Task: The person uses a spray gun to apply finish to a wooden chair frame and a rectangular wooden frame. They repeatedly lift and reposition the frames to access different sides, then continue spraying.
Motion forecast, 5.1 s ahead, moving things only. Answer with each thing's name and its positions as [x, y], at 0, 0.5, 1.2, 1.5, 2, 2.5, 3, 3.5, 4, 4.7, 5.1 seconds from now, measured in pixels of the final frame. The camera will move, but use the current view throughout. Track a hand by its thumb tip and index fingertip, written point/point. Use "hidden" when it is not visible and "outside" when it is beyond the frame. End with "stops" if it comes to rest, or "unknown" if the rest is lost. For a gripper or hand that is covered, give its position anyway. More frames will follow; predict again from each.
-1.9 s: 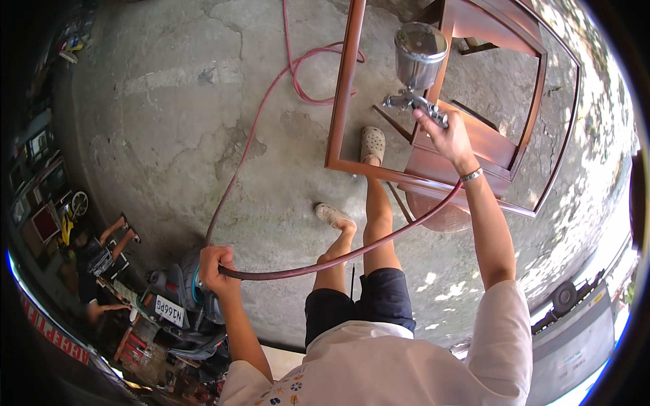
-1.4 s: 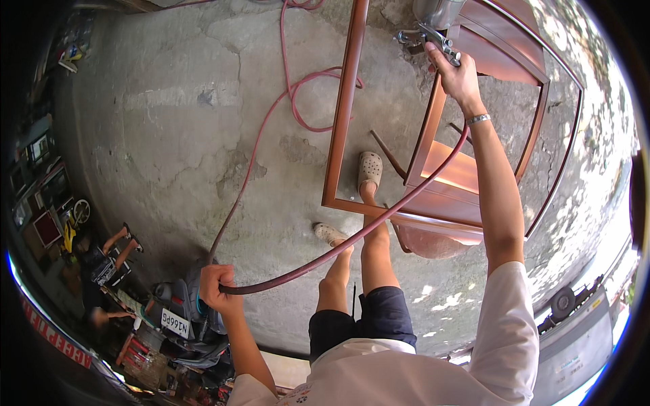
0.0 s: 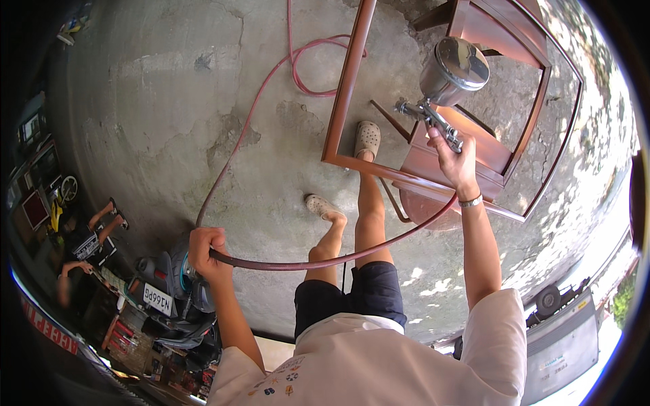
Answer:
metal spray gun with cup: [442, 93] [390, 194] outside outside outside [417, 5] [359, 169] [329, 295] outside hidden hidden
red air hose: [284, 267] [282, 308] [290, 239] [297, 198] [296, 201] [260, 270] [249, 294] [247, 305] [135, 305] [38, 155] hidden
left hand: [222, 231]/[219, 236] [227, 262]/[225, 263] [221, 234]/[224, 239] [233, 213]/[236, 224] [241, 217]/[245, 228] [209, 245]/[212, 250] [206, 257]/[206, 260] [240, 261]/[240, 259] [77, 211]/[81, 197] [157, 176]/[165, 172] [86, 148]/[94, 142]
right hand: [429, 132]/[435, 138] [386, 236]/[392, 227] outside/[453, 15] outside outside [410, 46]/[429, 64] [353, 212]/[369, 205] [309, 329]/[324, 315] [220, 380]/[238, 365] unknown

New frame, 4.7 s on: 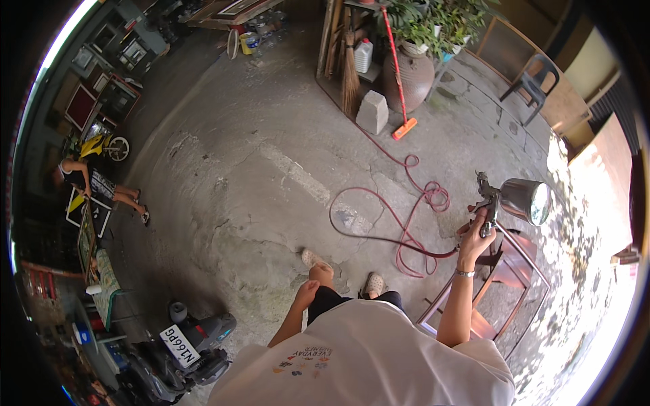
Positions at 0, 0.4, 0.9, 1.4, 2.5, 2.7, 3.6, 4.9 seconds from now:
metal spray gun with cup: [510, 201] [375, 79] [264, 23] outside outside outside outside hidden
red air hose: [396, 241] [311, 173] [406, 191] stops
left hand: [318, 282]/[318, 282] [275, 208]/[279, 210] [255, 74]/[257, 65] [267, 12]/[267, 11] outside outside outside [328, 75]/[326, 77]
right hand: [484, 209]/[475, 209] [352, 97]/[349, 102] [238, 44]/[247, 46] [260, 0]/outside [304, 39]/[306, 46] [302, 42]/[303, 49] [285, 42]/[284, 48] [254, 118]/[252, 120]

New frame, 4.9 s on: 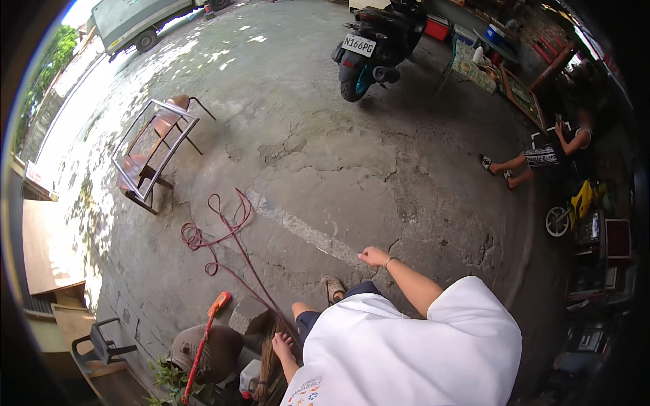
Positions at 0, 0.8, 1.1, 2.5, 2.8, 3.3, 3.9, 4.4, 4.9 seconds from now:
large brown wooden frame: [152, 148] [152, 148] [152, 148] [152, 148] [152, 148] [152, 148] [152, 144] [146, 141] [142, 132]
left hand: [276, 332]/[282, 332] [225, 208]/[230, 213] [214, 171]/[218, 177] [190, 148]/[202, 154] [183, 160]/[194, 164] [177, 167]/[186, 169] [171, 169]/[177, 170] [164, 169]/[171, 171] [152, 171]/[159, 167]
right hand: [356, 255]/[363, 257] [305, 158]/[310, 162] [299, 140]/[304, 145] [153, 81]/[159, 82] [134, 104]/[140, 105] [128, 115]/[135, 118] [126, 120]/[132, 123] [122, 119]/[129, 120] [123, 108]/[130, 109]

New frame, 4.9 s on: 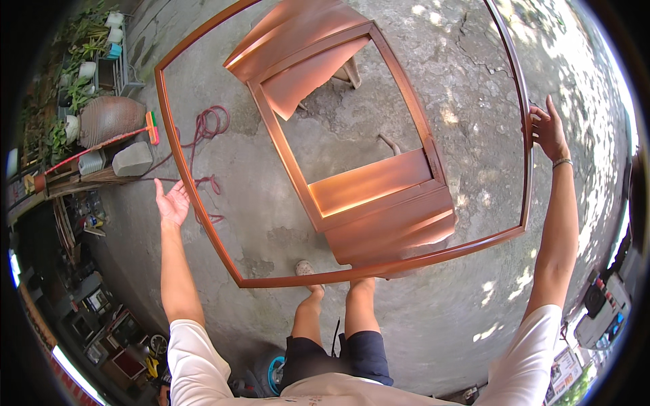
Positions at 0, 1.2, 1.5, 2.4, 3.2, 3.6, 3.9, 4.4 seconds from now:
large brown wooden frame: [350, 132] outside outside outside outside outside outside outside
left hand: [155, 178]/[185, 177] [597, 299]/[545, 304] [555, 385]/[535, 383] outside outside outside outside outside
right hand: [547, 96]/[531, 112] outside outside outside outside outside outside outside

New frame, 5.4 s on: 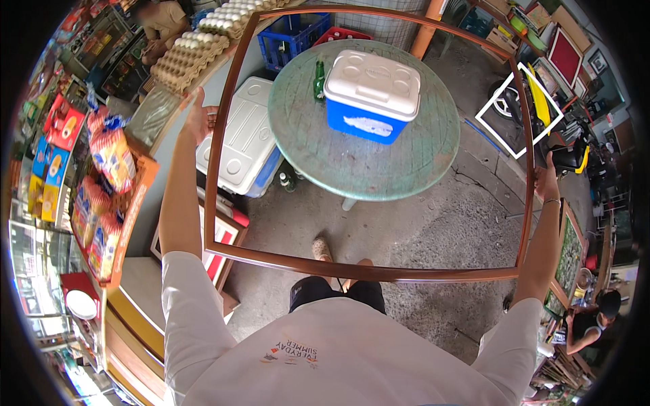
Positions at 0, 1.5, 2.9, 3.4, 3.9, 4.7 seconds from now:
large brown wooden frame: [374, 137] [338, 118] [301, 151] hidden hidden hidden
large brown wooden frame: [147, 355] [147, 355] [147, 355] [147, 355] [147, 355] [155, 370]
left hand: [199, 87]/[221, 111] [237, 111]/[238, 128] [336, 367]/[344, 362] [303, 375]/[311, 369] outside outside
right hand: [550, 151]/[532, 170] [474, 102]/[469, 110] unknown

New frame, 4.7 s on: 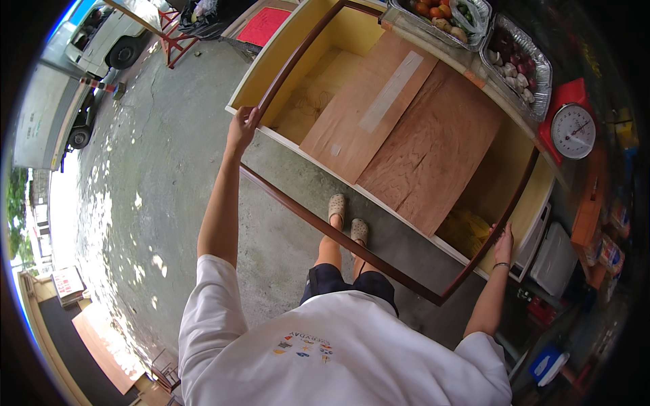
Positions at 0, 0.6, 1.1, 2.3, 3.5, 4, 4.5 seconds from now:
large brown wooden frame: [386, 147] [389, 138] [355, 175] [127, 273] [126, 355] [136, 374] [153, 397]
left hand: [257, 109]/[255, 110] [279, 87]/[274, 85] [237, 109]/[242, 114] [169, 345]/[172, 342] [181, 395]/[181, 392] outside/[183, 404] outside
right hand: [510, 221]/[500, 222] [491, 235]/[498, 232] [476, 264]/[475, 265] [99, 214]/[104, 213] [96, 310]/[97, 308] [110, 338]/[112, 337] [126, 368]/[128, 366]

